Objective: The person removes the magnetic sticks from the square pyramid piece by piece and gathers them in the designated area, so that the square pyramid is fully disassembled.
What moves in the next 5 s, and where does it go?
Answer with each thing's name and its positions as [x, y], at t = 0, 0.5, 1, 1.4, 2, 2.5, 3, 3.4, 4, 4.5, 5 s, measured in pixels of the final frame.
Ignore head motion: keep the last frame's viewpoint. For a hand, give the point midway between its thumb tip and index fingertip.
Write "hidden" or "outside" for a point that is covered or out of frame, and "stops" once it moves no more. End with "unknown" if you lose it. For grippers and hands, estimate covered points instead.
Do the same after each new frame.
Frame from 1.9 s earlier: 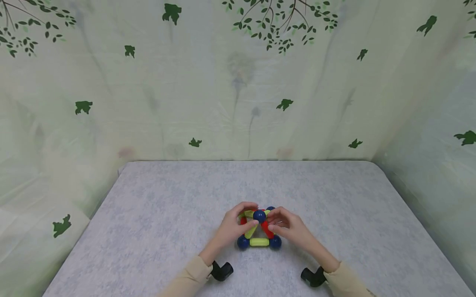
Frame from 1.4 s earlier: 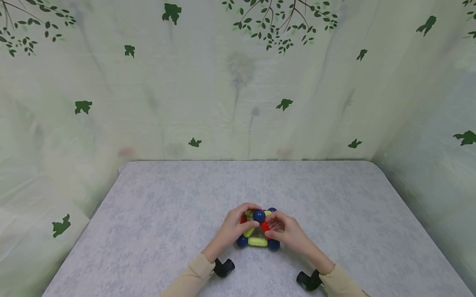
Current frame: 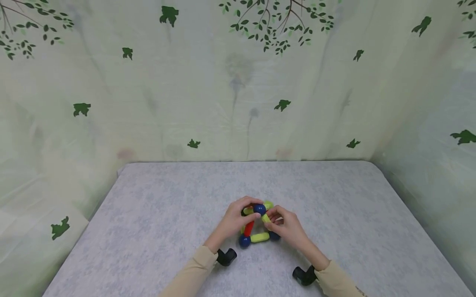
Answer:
blue magnetic ball: [274, 235] [274, 236] [270, 239] [243, 238] [240, 236] [245, 240] hidden hidden hidden hidden hidden
green magnetic ball: [269, 205] [270, 207] [274, 210] [273, 234] [272, 240] [276, 243] [263, 248] [260, 251] [253, 249] [242, 250] [241, 249]
blue magnetic ball: [244, 212] [243, 211] [255, 208] [265, 205] [270, 208] [276, 213] [280, 221] [281, 223] [277, 233] [273, 242] [274, 245]
blue magnetic ball: [245, 241] [243, 240] [240, 236] hidden hidden hidden hidden hidden hidden hidden [270, 213]
lime green magnetic stick: [267, 221] [266, 225] [264, 226] [248, 227] [246, 226] [251, 228] [249, 212] [251, 212] [254, 212] [251, 215] [251, 216]
lime green magnetic stick: hidden [267, 207] [270, 210] [266, 220] [264, 227] [268, 231] [259, 232] [257, 234] [253, 233] [245, 234] [246, 233]
lime green magnetic stick: [249, 210] [249, 210] [250, 207] [257, 208] [266, 210] [270, 213] [271, 217] [272, 219] [270, 222] [266, 229] [267, 232]
red magnetic stick: [249, 229] [247, 228] [246, 226] [246, 218] [247, 208] [252, 212] hidden hidden hidden hidden hidden
red magnetic stick: hidden [272, 222] [272, 225] [258, 236] [256, 238] [261, 242] [250, 237] [249, 238] [246, 238] [239, 238] [241, 232]
red magnetic stick: hidden hidden hidden hidden [270, 224] [275, 231] [271, 236] [271, 238] [266, 240] [257, 246] [258, 247]
lime green magnetic stick: [243, 229] hidden hidden hidden hidden hidden hidden hidden hidden [269, 223] [272, 228]
right hand: [258, 220] [262, 213] [261, 210] [257, 219] [257, 220] [259, 214] [261, 217] [262, 219] [261, 222] [263, 225] [258, 213]

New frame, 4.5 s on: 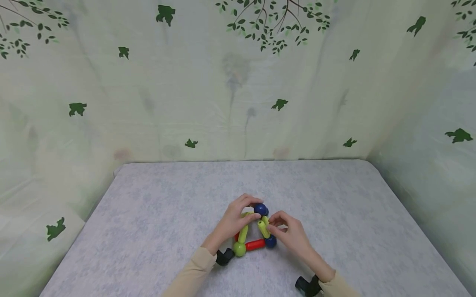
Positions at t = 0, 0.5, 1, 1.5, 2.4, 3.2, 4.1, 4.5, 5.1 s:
blue magnetic ball: [261, 210] [259, 211] [255, 205] [242, 189] [245, 178] stops
lime green magnetic stick: [248, 214] [248, 215] [249, 216] [249, 216] [249, 216] [249, 216] [239, 205] [222, 191] [215, 183]
left hand: [255, 209] [253, 210] [249, 204] [235, 187] [239, 177] [236, 204] [235, 205] [218, 192] [209, 183]
right hand: [261, 224] [256, 212] [257, 212] [259, 212] stops

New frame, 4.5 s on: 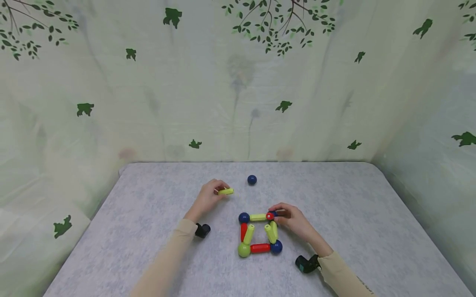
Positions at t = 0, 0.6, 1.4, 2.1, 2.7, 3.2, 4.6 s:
lime green magnetic stick: [226, 191] [218, 184] stops
lime green magnetic stick: [249, 234] [249, 234] [249, 234] [249, 234] [230, 208] [217, 192] [217, 188]
left hand: [221, 192] [213, 184] [232, 204] [245, 234] [226, 208] [212, 192] [260, 231]

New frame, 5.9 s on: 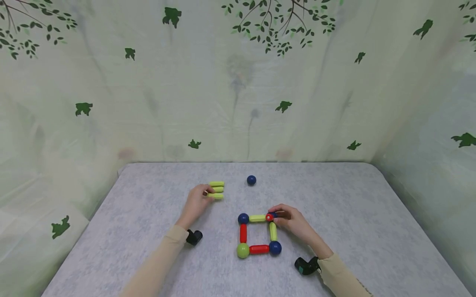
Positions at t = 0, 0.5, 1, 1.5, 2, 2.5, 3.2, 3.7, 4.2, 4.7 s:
blue magnetic ball: [243, 219] [243, 219] [243, 219] [243, 219] [243, 219] [243, 219] [243, 219] [242, 220] [241, 214] [248, 190]
red magnetic stick: [270, 218] [270, 218] [270, 218] [268, 218] [264, 220] [221, 196] [216, 197] stops
left hand: [208, 196] [209, 192] [240, 206] [261, 218] [251, 218] [210, 197] [208, 196] [238, 223] [238, 216] [243, 190]

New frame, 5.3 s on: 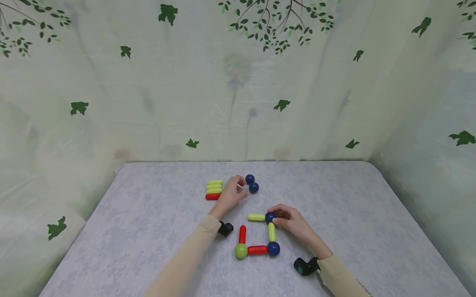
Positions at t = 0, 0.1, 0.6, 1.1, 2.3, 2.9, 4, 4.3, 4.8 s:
green magnetic ball: [241, 251] [241, 251] [241, 251] [241, 251] [241, 251] [241, 251] [241, 251] [241, 251] [243, 239]
lime green magnetic stick: [256, 217] [256, 217] [257, 219] [245, 214] [214, 201] stops
red magnetic stick: [242, 234] [242, 234] [242, 234] [242, 234] [242, 234] [239, 232] [219, 212] [214, 207] [214, 207]
left hand: [241, 190] [244, 197] [251, 219] [237, 214] [238, 232] [234, 230] [219, 219] [239, 254] [241, 240]

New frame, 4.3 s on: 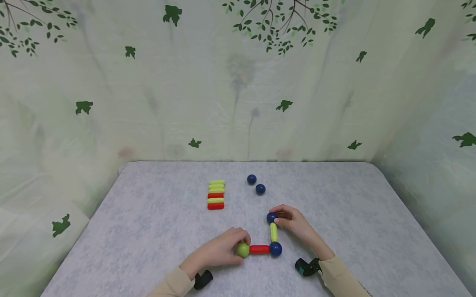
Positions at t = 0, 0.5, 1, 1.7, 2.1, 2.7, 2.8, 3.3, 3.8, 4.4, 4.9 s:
green magnetic ball: [243, 250] [245, 239] [248, 192] stops
blue magnetic ball: [276, 248] [276, 248] [276, 248] [276, 248] [276, 248] [276, 248] [276, 248] [273, 249] [255, 235] [248, 226] [236, 202]
blue magnetic ball: [271, 218] [272, 218] [272, 218] [271, 218] [271, 218] [271, 218] [271, 218] [272, 218] [282, 223] stops
red magnetic stick: [260, 249] [260, 249] [260, 249] [260, 249] [259, 250] [223, 217] [218, 213] [218, 210] [217, 211] [217, 211] hidden
left hand: [241, 253] [243, 239] [243, 192] [249, 207] [257, 251] [217, 218] [211, 214] [215, 212] [253, 238] [246, 227] [233, 203]

